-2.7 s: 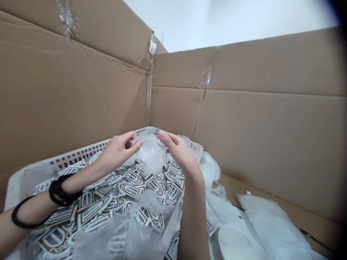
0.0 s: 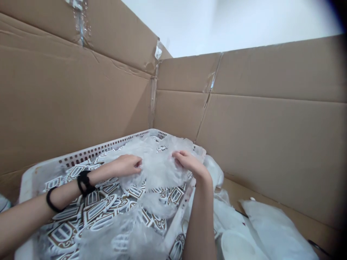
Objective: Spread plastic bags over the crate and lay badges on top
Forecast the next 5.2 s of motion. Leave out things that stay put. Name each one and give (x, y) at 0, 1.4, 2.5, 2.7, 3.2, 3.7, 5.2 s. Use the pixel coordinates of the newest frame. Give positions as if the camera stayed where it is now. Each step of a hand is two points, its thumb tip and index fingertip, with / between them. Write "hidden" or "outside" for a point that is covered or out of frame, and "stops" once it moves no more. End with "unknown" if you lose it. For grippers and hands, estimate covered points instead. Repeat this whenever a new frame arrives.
translucent plastic bag: (158, 166) (169, 141) (170, 150) (170, 150) hidden hidden hidden
translucent plastic bag: (158, 204) (158, 204) (134, 130) (148, 143) (158, 137) (159, 142) (164, 151)
translucent plastic bag: (119, 237) (119, 237) (119, 237) (119, 237) (119, 237) (119, 237) (137, 226)
left hand: (140, 168)/(136, 168) (136, 133)/(132, 127) (127, 121)/(121, 127) (140, 132)/(135, 133) (144, 140)/(140, 139) (147, 140)/(142, 148) (147, 192)/(141, 193)
right hand: (174, 153)/(176, 159) (181, 137)/(184, 146) (173, 136)/(174, 141) (158, 135)/(158, 139) (170, 128)/(175, 137) (171, 129)/(176, 138) (178, 142)/(179, 150)

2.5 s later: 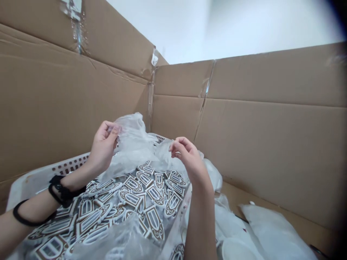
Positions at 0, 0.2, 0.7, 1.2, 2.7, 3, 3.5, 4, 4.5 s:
translucent plastic bag: (130, 136) (144, 149) (155, 143) (155, 147) (161, 156) hidden hidden hidden hidden
translucent plastic bag: (122, 244) (122, 244) (122, 244) (122, 244) (133, 238) (151, 167) (153, 154) (166, 149) (174, 160)
left hand: (123, 126)/(118, 133) (137, 137)/(132, 138) (141, 146)/(137, 144) (144, 145)/(138, 153) (144, 199)/(138, 201) (145, 150)/(144, 149) (147, 149)/(148, 151) (140, 141)/(134, 140) outside
right hand: (170, 141)/(171, 146) (155, 140)/(156, 144) (166, 133)/(172, 142) (168, 134)/(173, 143) (175, 147)/(177, 155) (157, 145)/(158, 149) (163, 143)/(163, 156) (180, 138)/(179, 150) (217, 129)/(209, 128)

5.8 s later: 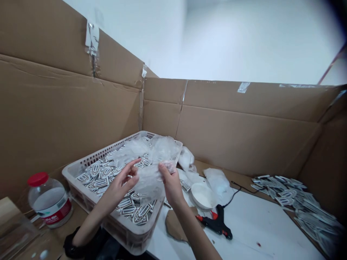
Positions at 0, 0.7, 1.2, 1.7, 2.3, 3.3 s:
translucent plastic bag: (149, 182) (145, 189) (145, 184) (150, 180) (155, 176) (143, 178)
translucent plastic bag: hidden hidden (199, 167) (194, 170) (189, 157) (133, 161)
left hand: (141, 173)/(142, 162) (138, 169)/(138, 168) unknown
right hand: (160, 163)/(159, 164) (160, 169)/(159, 181) (156, 189)/(159, 199) (194, 174)/(194, 172) (190, 157)/(188, 161) (152, 148)/(151, 156)

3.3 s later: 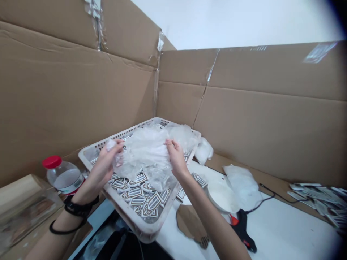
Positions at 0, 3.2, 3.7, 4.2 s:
translucent plastic bag: (142, 153) (131, 164) stops
bundle of white plastic bags: (242, 186) (219, 127) (154, 136) (153, 134)
left hand: (126, 144)/(124, 143) (128, 142)/(130, 141) (142, 124)/(144, 132) (140, 122)/(135, 121)
right hand: (165, 139)/(163, 147) (222, 129)/(227, 126) (165, 137)/(159, 134) (167, 141)/(162, 141)

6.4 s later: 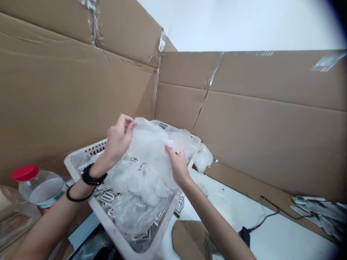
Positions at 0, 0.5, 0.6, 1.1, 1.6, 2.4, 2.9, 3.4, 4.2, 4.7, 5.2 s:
bundle of white plastic bags: (149, 155) (156, 147) (155, 145) (139, 158) (146, 161) (132, 176) (121, 181) (115, 184) (152, 139) (192, 154) (192, 154)
left hand: (134, 122)/(133, 123) (153, 139)/(154, 142) (150, 132)/(146, 140) (135, 136)/(129, 143) (130, 143)/(134, 140) (115, 164)/(122, 167) (102, 154)/(116, 162) (84, 153)/(97, 161) unknown
right hand: (165, 143)/(163, 141) (159, 142)/(160, 149) (160, 143)/(160, 142) (152, 145)/(151, 148) (168, 146)/(162, 149) (170, 152)/(158, 153) (156, 152)/(147, 161) (145, 174)/(156, 193) (155, 126)/(152, 127) (83, 188)/(90, 168) (93, 229)/(97, 188)

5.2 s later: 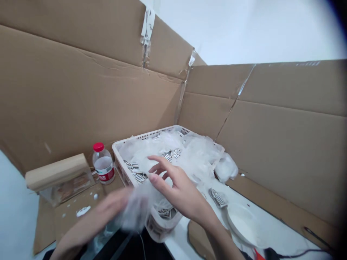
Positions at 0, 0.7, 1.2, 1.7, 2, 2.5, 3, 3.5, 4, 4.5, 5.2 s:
translucent plastic bag: (137, 207) (170, 162) (179, 150) (180, 149) (175, 145) (143, 143) (145, 141) stops
translucent plastic bag: hidden hidden hidden hidden hidden (171, 174) (181, 151) (179, 150) (179, 157) (181, 168) (181, 164)
left hand: (127, 196)/(128, 197) (161, 152)/(156, 164) (154, 145)/(155, 140) (168, 151)/(167, 148) (147, 141)/(145, 135) (133, 144)/(128, 137) (169, 131)/(167, 137) (170, 143)/(168, 145) (171, 152)/(168, 153) (176, 150)/(178, 147) (172, 153)/(168, 141)
right hand: (150, 177)/(147, 159) (165, 170)/(178, 153) (199, 153)/(193, 164) (193, 143)/(185, 151) (212, 134)/(212, 140) (198, 159)/(193, 158) (195, 136)/(193, 147) (199, 140)/(204, 159) (179, 153)/(180, 161) (192, 157)/(187, 167) (197, 157)/(193, 166)

